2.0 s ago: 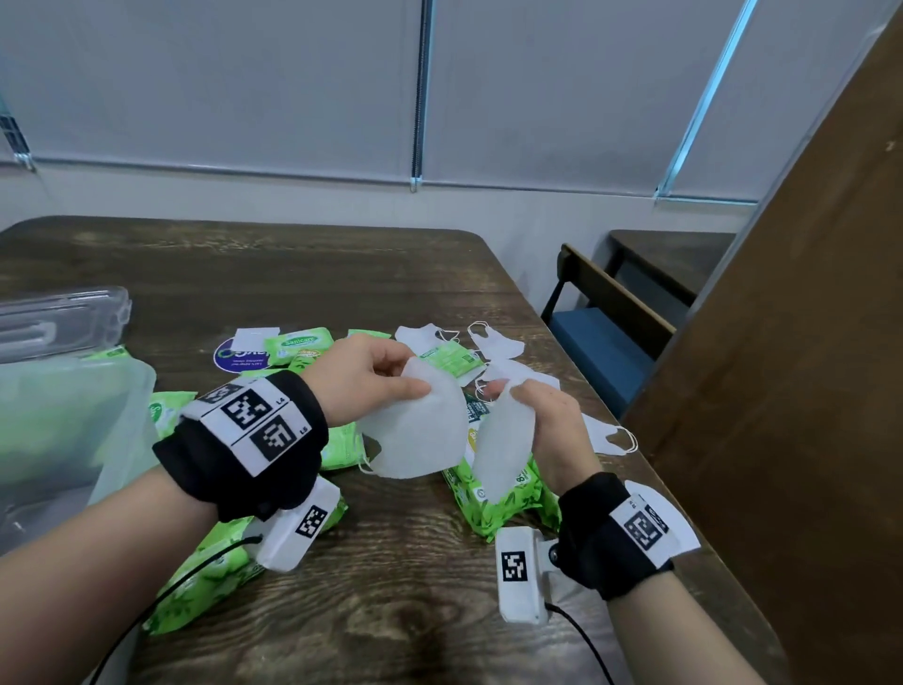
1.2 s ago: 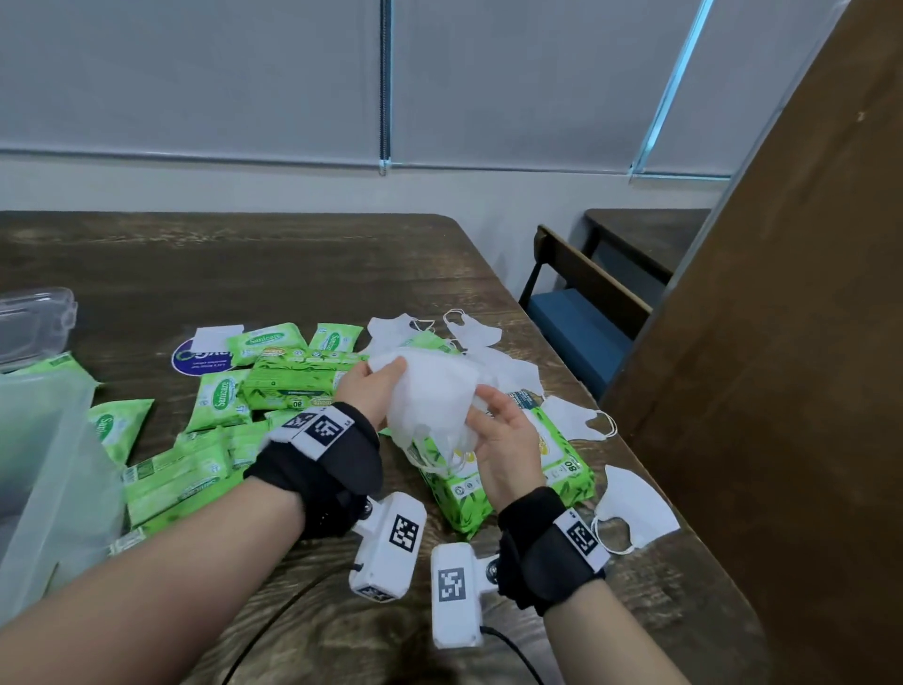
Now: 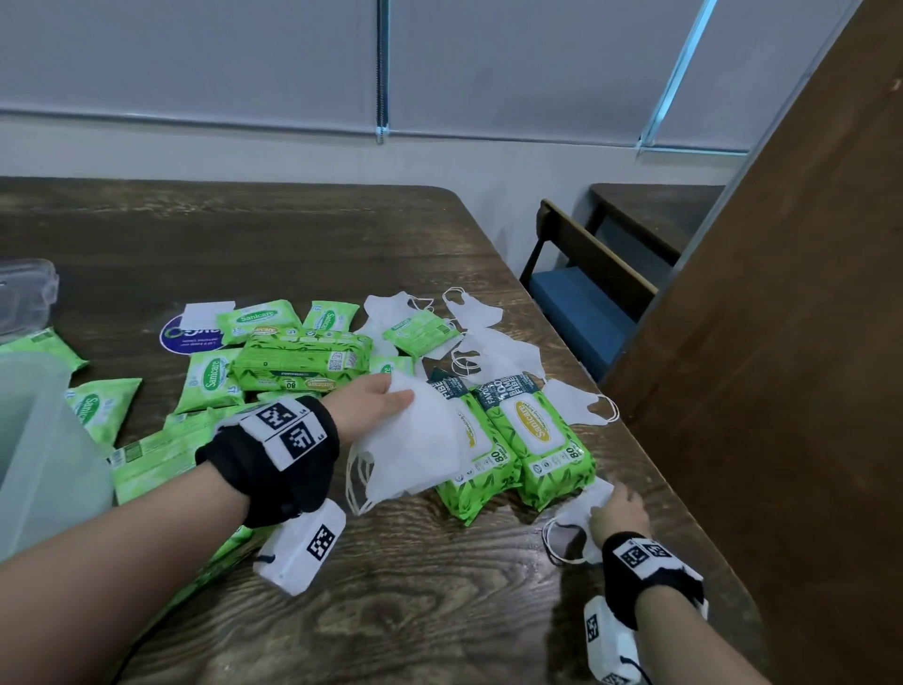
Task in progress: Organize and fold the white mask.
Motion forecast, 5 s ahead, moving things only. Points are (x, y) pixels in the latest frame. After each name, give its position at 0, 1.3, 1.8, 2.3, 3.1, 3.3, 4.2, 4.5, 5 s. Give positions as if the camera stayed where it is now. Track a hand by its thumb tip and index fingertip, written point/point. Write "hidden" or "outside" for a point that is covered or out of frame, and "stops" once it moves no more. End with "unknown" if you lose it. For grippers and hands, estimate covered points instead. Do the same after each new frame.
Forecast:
stack of white masks: (413, 441) (372, 417) (379, 418) (401, 398) (397, 390) (399, 391) (395, 391) (392, 421) (382, 388)
white mask: (586, 514) (405, 475) (389, 426) hidden hidden hidden hidden hidden hidden
white mask: (574, 403) (574, 403) (574, 403) (574, 403) (564, 396) (564, 405) (479, 393) (416, 378) hidden
left hand: (418, 388)/(407, 396) (398, 379)/(382, 389) (388, 341)/(381, 385) (397, 380)/(399, 368) (395, 372)/(396, 362) (398, 373)/(401, 360) (403, 359)/(387, 354) (417, 377)/(403, 386) (398, 359)/(388, 356)
right hand: (600, 512)/(620, 487) (403, 423)/(413, 420) (391, 374)/(421, 388) (494, 349)/(488, 356) (569, 415)/(564, 412) (578, 424)/(565, 424) (476, 382)/(497, 399) (406, 390)/(422, 403) (420, 364)/(414, 361)

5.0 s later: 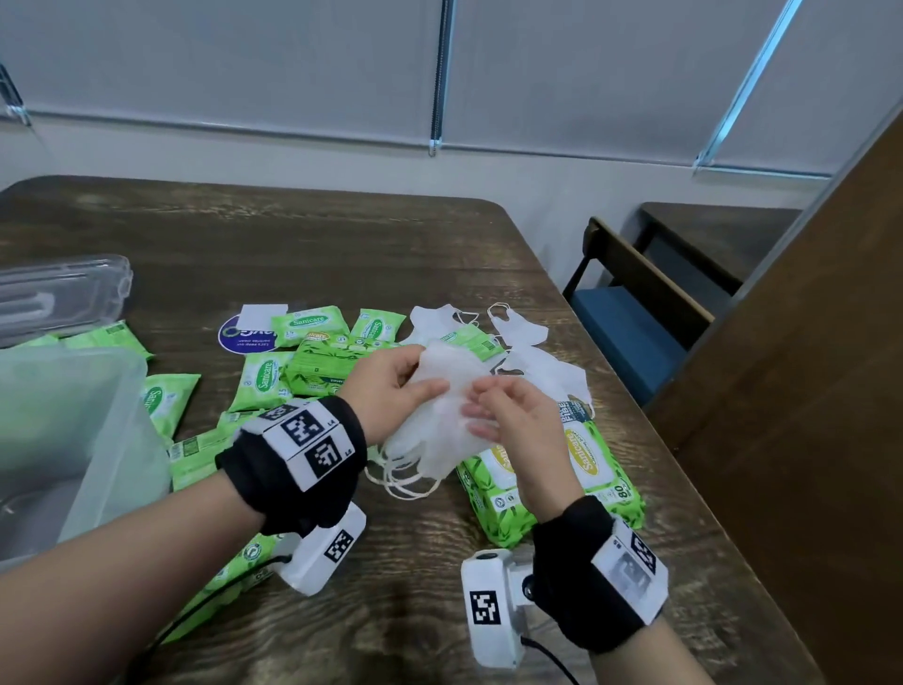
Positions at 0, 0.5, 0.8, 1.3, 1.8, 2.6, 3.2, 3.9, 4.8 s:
stack of white masks: (440, 410) (434, 403) (432, 396) (406, 363) (399, 359) (409, 356) (401, 376) (405, 483) (400, 387)
white mask: (547, 374) (547, 374) (547, 374) (547, 374) (538, 372) (512, 360) (499, 398) (486, 473) (477, 427)
left hand: (461, 383)/(446, 377) (430, 380)/(434, 369) (430, 389)/(426, 376) (405, 354)/(395, 352) (396, 348)/(391, 340) (409, 349)/(406, 338) (398, 365)/(396, 357) (421, 476)/(430, 451) (410, 371)/(406, 359)
right hand: (480, 387)/(474, 384) (457, 393)/(447, 389) (445, 389)/(440, 378) (525, 397)/(530, 399) (530, 403)/(534, 401) (524, 353)/(513, 344) (482, 390)/(501, 368) (449, 432)/(443, 437) (473, 410)/(468, 404)

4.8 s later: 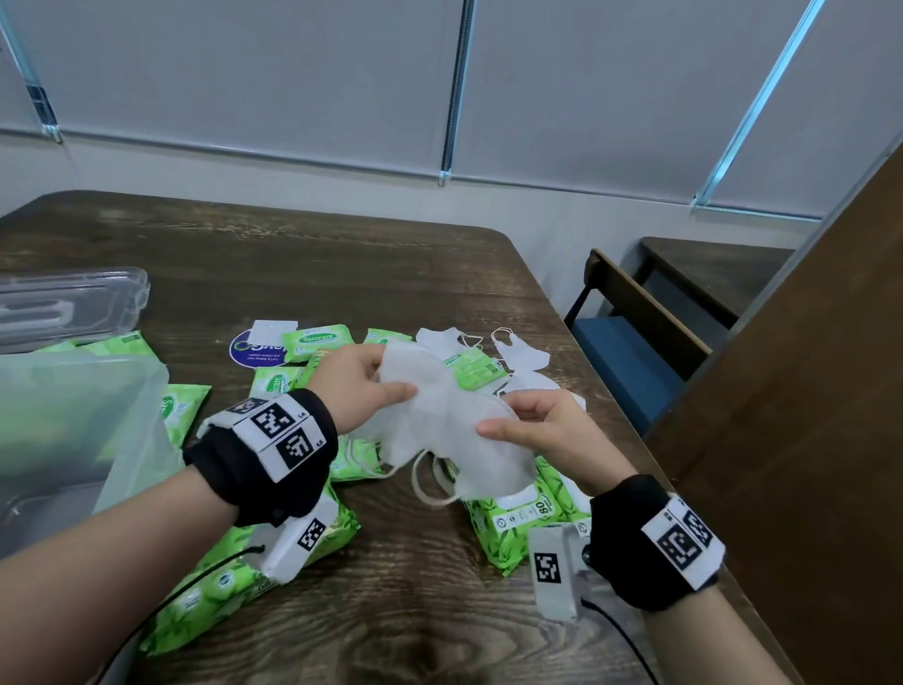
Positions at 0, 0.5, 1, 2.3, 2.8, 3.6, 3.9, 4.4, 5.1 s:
stack of white masks: (412, 403) (426, 440) (382, 409) (388, 394) (384, 385) (377, 397) (388, 398) (379, 409) (387, 421)
white mask: (484, 445) (444, 438) hidden hidden hidden hidden hidden hidden hidden
white mask: hidden hidden hidden (455, 393) (445, 402) (422, 394) (409, 396) hidden hidden
left hand: (422, 388)/(419, 376) (427, 378)/(430, 409) (397, 408)/(388, 392) (391, 383)/(386, 366) (387, 370)/(376, 350) (379, 369)/(381, 367) (389, 382)/(384, 356) (401, 380)/(389, 362) (386, 399)/(397, 391)
right hand: (481, 428)/(476, 421) (435, 408)/(460, 420) (456, 383)/(455, 391) (451, 369)/(449, 369) (439, 366)/(437, 370) (452, 361)/(438, 371) (429, 377)/(434, 384) (410, 396)/(391, 381) (397, 364)/(406, 385)

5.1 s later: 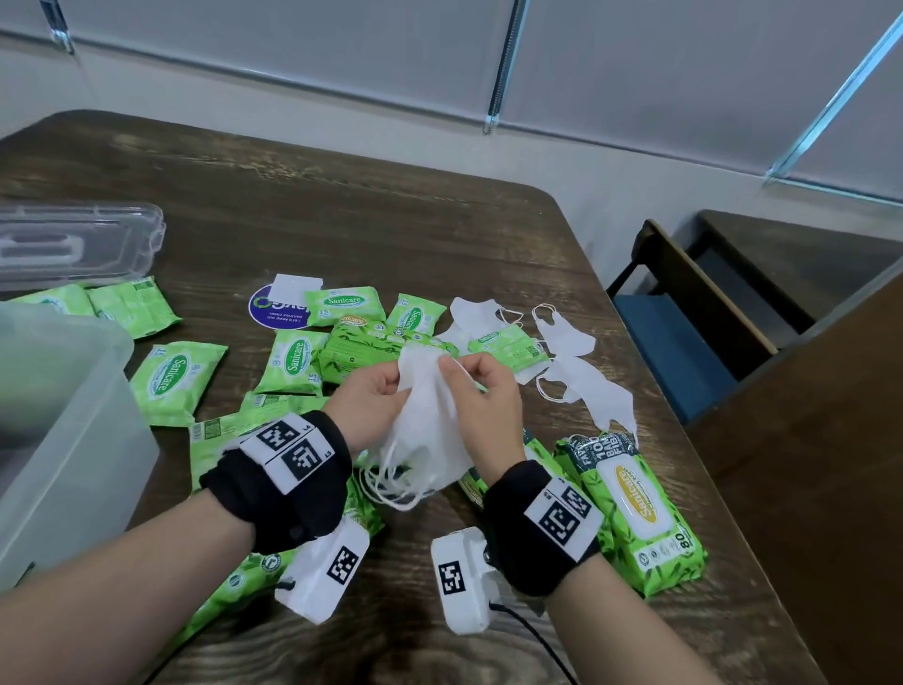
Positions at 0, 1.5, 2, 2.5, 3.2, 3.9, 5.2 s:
stack of white masks: (426, 421) (423, 378) (425, 375) (444, 390) (460, 391) (461, 416) (478, 378)
white mask: hidden hidden (506, 375) (538, 405) (543, 384) hidden hidden
left hand: (425, 393)/(439, 385) (430, 360)/(425, 352) (431, 355)/(426, 345) (465, 374)/(446, 360) (459, 358)/(455, 348) (494, 357)/(477, 391) (486, 377)/(481, 369)

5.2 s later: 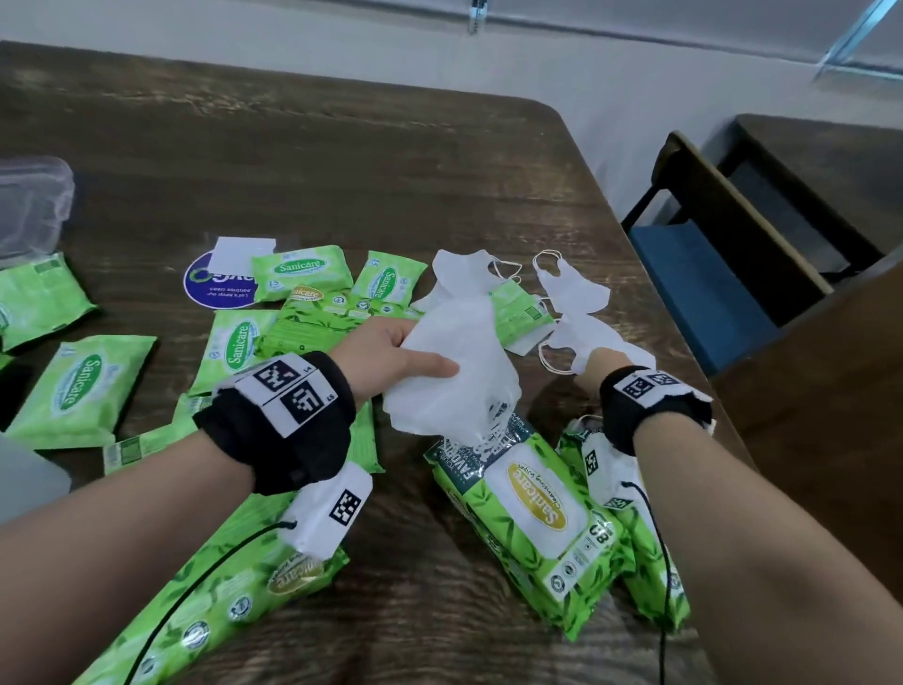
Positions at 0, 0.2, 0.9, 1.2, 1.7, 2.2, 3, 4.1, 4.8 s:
stack of white masks: (454, 374) (448, 357) (439, 367) (428, 375) (471, 417) (409, 409) (450, 426) (443, 410) (451, 438)
white mask: (631, 357) (628, 355) (593, 360) (577, 362) (534, 454) (522, 395) hidden hidden hidden
left hand: (464, 375)/(459, 360) (460, 361)/(459, 347) (447, 364)/(451, 343) (439, 371)/(444, 349) (506, 385)/(498, 365) (460, 418)/(431, 369) (466, 418)/(457, 376) (454, 400)/(452, 376) (478, 429)/(459, 389)
right hand: (571, 389)/(574, 374) (568, 416)/(586, 398) (572, 381)/(572, 370) (569, 336)/(574, 344) (530, 381)/(530, 390) (523, 366)/(500, 349) (467, 362)/(463, 388) (558, 434)/(566, 440) (573, 369)/(601, 383)

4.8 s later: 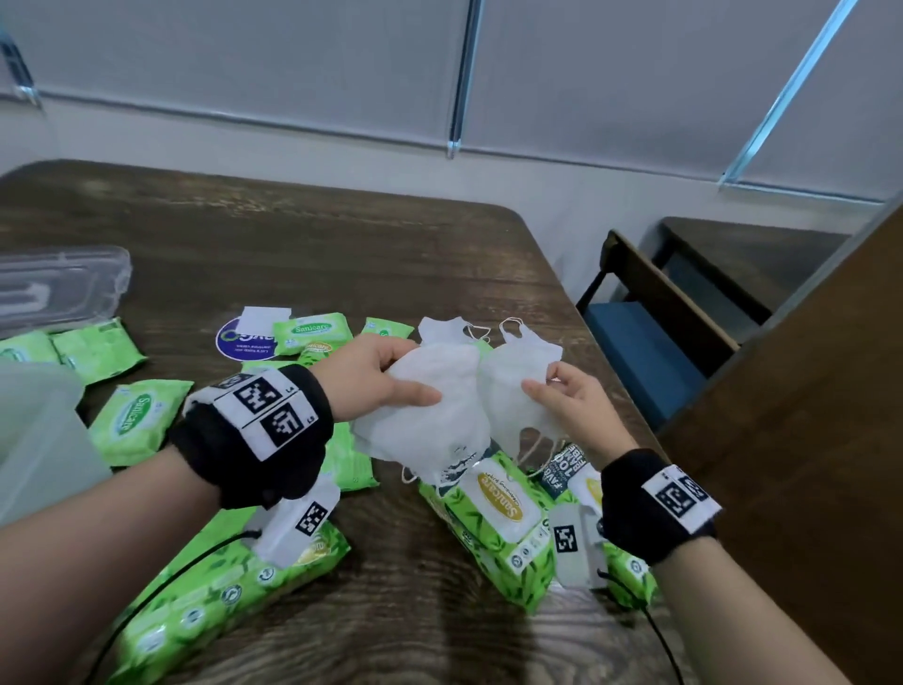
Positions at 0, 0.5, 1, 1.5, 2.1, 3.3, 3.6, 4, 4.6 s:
stack of white masks: (430, 412) (435, 423) (459, 438) (449, 432) (412, 388) (412, 363) stops
white mask: (516, 393) (484, 414) hidden hidden hidden hidden hidden hidden hidden
white mask: (548, 385) (548, 385) (548, 385) (548, 385) (548, 385) (530, 411) (532, 411) (530, 413) (516, 399)
left hand: (447, 399)/(436, 386) (456, 403)/(462, 377) (458, 492)/(442, 366) (420, 460)/(420, 387) (415, 379)/(408, 371) (421, 361)/(414, 350) stops
right hand: (512, 378)/(536, 394) (475, 392)/(458, 395) (469, 403)/(454, 391) (447, 430)/(451, 389) (469, 399)/(473, 401) (539, 406)/(547, 407) (526, 430)/(540, 419) (534, 433)/(548, 418) (522, 417)/(533, 407)

